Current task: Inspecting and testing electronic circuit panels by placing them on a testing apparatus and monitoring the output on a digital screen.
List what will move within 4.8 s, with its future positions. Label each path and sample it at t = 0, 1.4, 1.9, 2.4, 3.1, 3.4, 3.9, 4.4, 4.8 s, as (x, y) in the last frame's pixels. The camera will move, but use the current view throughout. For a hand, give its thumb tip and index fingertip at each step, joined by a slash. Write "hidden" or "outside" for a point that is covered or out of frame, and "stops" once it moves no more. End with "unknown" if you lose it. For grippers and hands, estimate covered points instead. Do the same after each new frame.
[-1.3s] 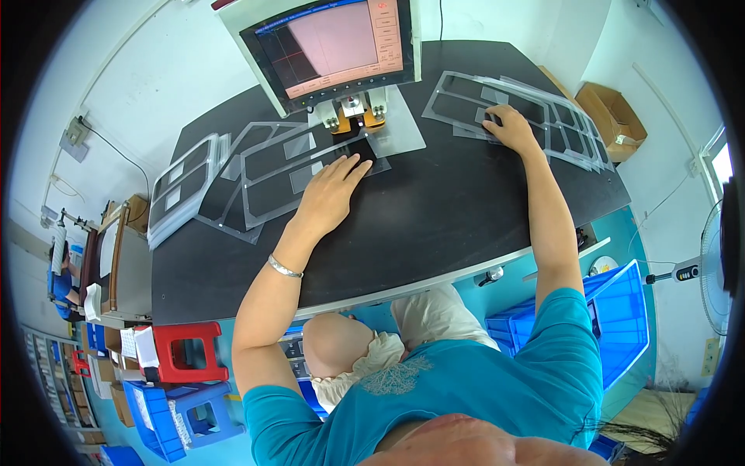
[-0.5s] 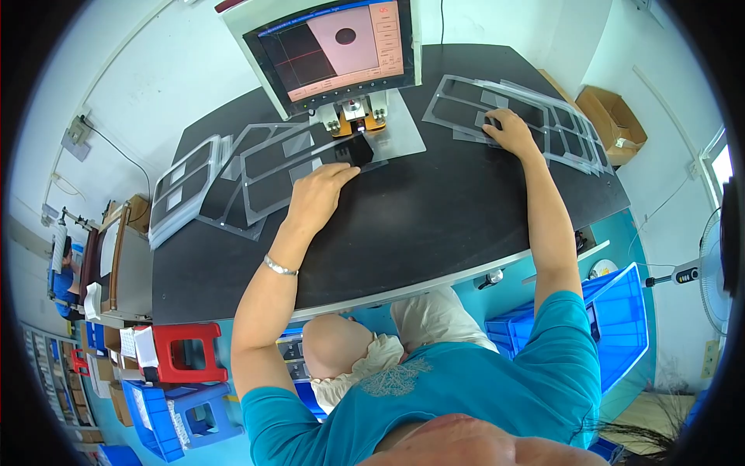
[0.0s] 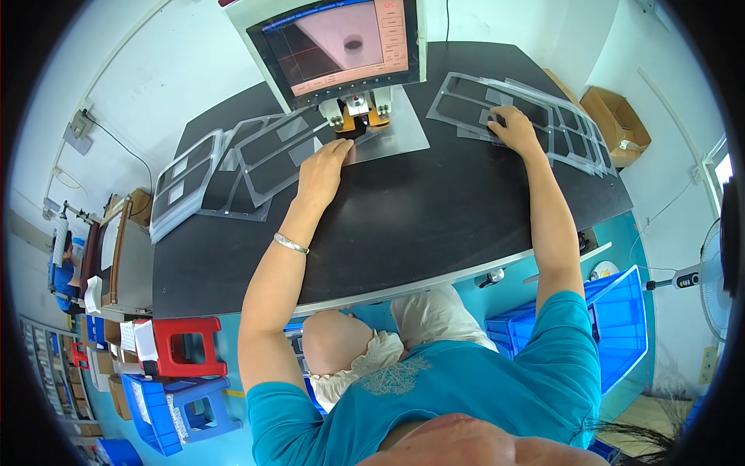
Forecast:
black panel film sheet with clear border: (294, 146) (435, 152) (433, 150) (435, 136) (429, 132) (434, 116) (432, 112) (487, 98) (502, 109)
black panel film sheet with clear border: (241, 172) (262, 185) (266, 254) (144, 159) (254, 178) (276, 185) (276, 185) (308, 182) (318, 176)
left hand: (332, 159)/(351, 141) (310, 189)/(298, 167) (312, 313)/(300, 274) (168, 205)/(156, 184) (289, 173)/(298, 154) (315, 185)/(326, 165) (316, 187)/(326, 166) (347, 194)/(360, 173) (360, 191)/(373, 171)
right hand: (490, 122)/(493, 110) (489, 126)/(482, 115) (486, 124)/(479, 111) (484, 124)/(483, 105) (483, 122)/(482, 103) (484, 111)/(489, 93) (482, 106)/(490, 91) (532, 106)/(538, 81) (509, 112)/(515, 96)

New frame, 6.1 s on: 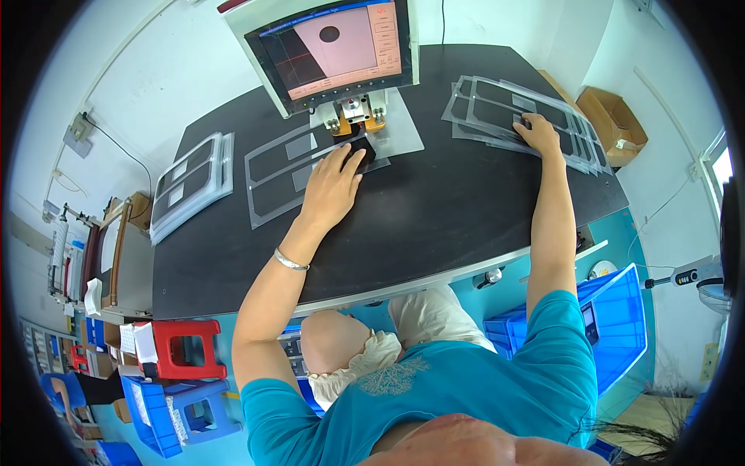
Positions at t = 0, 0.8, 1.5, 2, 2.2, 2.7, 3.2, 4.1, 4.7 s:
black panel film sheet with clear border: (305, 164) (294, 147) (301, 151) (416, 157) (421, 153) (422, 152) (424, 138) stops
left hand: (356, 173)/(360, 151) (324, 166)/(344, 141) (326, 168)/(343, 149) (288, 147)/(283, 131) (221, 171)/(203, 161) (213, 177)/(205, 176) (210, 172)/(208, 176) (206, 166)/(202, 161) (220, 166)/(217, 166)
right hand: (515, 124)/(524, 115) (495, 113)/(500, 101) (430, 134)/(424, 137) (468, 132)/(465, 112) (473, 129)/(470, 110) (475, 129)/(473, 109) (477, 123)/(477, 104) stops

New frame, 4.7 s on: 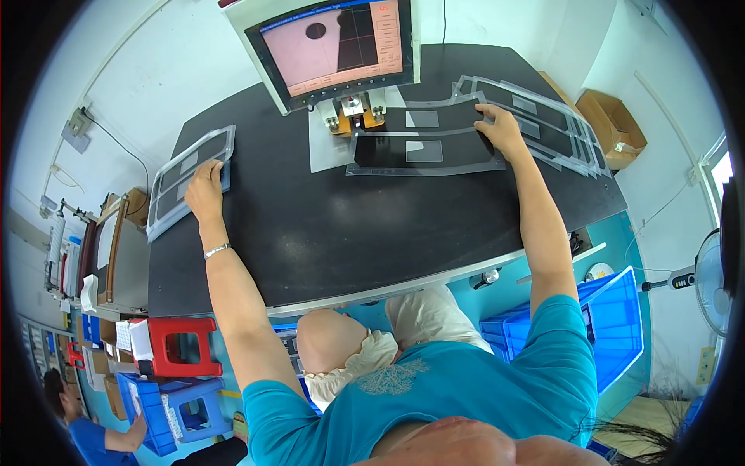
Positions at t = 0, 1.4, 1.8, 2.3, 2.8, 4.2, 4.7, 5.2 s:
black panel film sheet with clear border: (424, 135) (422, 117) (483, 111) (492, 115) (512, 117) stops
black panel film sheet with clear border: (190, 174) (241, 171) (299, 185) (315, 176) (311, 174) (296, 143) (294, 140) (317, 150)
left hand: (217, 163)/(214, 163) (295, 165)/(299, 144) (359, 198)/(368, 182) (374, 193)/(383, 176) (365, 197)/(373, 176) (325, 161)/(342, 142) (319, 162)/(338, 141) (335, 174)/(358, 156)
right hand: (477, 123)/(477, 105) (474, 111)/(481, 96) (533, 110)/(538, 87) (488, 117)/(495, 100) (511, 123)/(519, 114) (494, 116)/(497, 104) (482, 115)/(483, 103) (431, 138)/(427, 138)

